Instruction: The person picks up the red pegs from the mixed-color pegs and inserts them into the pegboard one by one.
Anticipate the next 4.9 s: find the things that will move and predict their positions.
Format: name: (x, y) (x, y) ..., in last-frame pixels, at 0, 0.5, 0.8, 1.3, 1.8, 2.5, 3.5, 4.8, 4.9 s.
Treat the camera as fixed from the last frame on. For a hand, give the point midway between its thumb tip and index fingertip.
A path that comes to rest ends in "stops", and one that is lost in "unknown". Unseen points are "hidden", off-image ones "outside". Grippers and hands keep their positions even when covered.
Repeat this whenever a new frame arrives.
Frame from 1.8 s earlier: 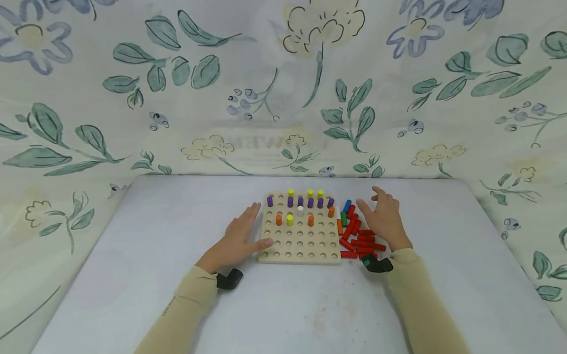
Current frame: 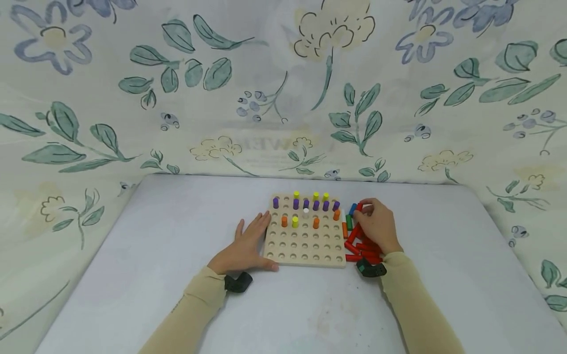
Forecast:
red wooden peg: (359, 208) (360, 201) (357, 198) (337, 203) (324, 209) (296, 218) (274, 235) (271, 240) (271, 241)
right hand: (343, 207) (344, 199) (340, 197) (321, 203) (308, 209) (279, 217) (258, 233) stops

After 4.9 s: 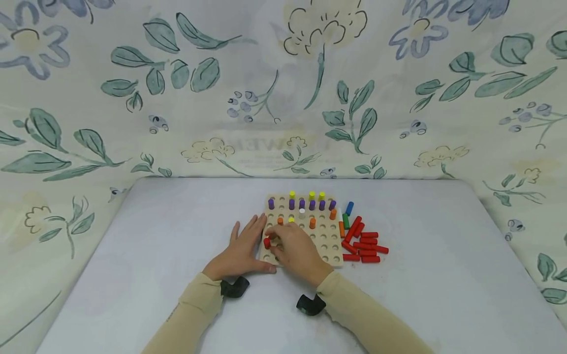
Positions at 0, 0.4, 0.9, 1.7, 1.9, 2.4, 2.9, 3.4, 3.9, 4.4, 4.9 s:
right hand: (255, 239) (264, 229) (294, 207) (326, 197) (332, 196) (341, 198) (344, 203) (342, 209) (341, 215) stops

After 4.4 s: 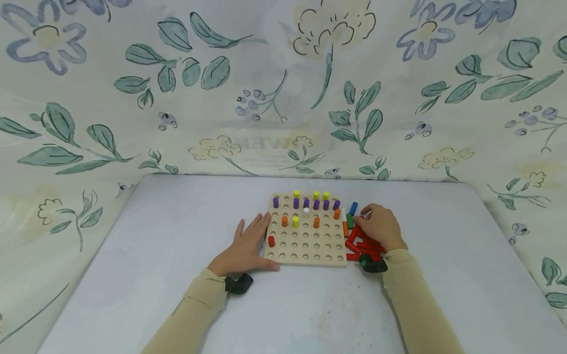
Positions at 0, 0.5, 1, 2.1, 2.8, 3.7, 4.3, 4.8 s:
red wooden peg: (361, 220) (360, 217) (361, 215) (361, 204) (350, 201) (330, 210) (309, 220) (297, 229)
right hand: (343, 217) (345, 216) (346, 212) (347, 198) (334, 196) (314, 205) (294, 218) (280, 228)

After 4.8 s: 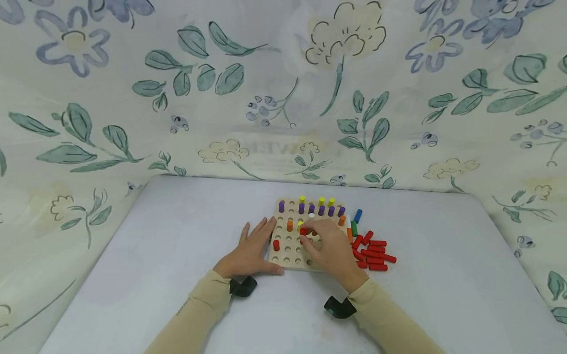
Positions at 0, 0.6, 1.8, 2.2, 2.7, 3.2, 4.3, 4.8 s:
red wooden peg: (303, 233) (292, 242) (276, 254) stops
right hand: (286, 232) (276, 240) (261, 252) (261, 252) (261, 252) (262, 250) (294, 231) (316, 225)

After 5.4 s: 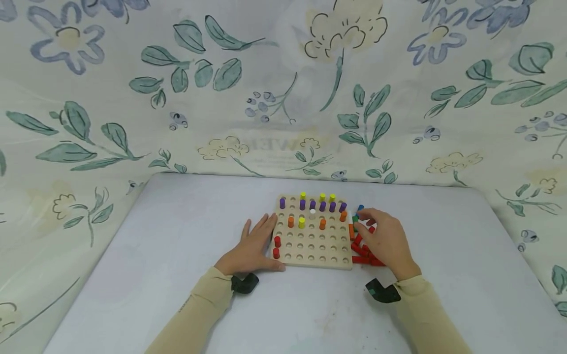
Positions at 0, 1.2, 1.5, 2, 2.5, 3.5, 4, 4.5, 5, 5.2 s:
red wooden peg: (370, 231) (370, 231) (371, 230) (370, 231) (369, 226) (360, 222) (351, 223) (340, 225) (324, 229) (318, 231)
right hand: (341, 219) (355, 227) (354, 229) (354, 228) (353, 225) (346, 218) (335, 220) (325, 222) (308, 226) (302, 228)

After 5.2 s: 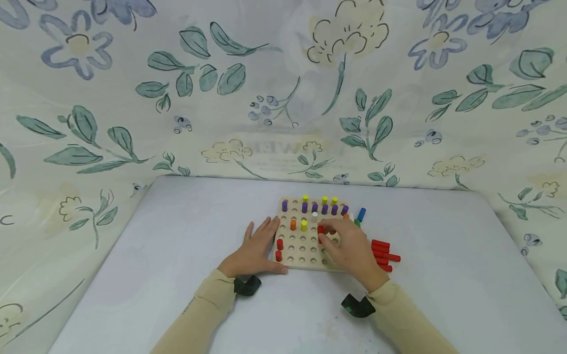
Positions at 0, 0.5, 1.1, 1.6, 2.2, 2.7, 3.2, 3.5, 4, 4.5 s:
red wooden peg: (321, 233) (308, 237) (297, 241) (293, 241) (292, 241) stops
right hand: (305, 231) (291, 236) (280, 238) (277, 238) (276, 240) (276, 241) (276, 243) (277, 242) (282, 238) (297, 232)

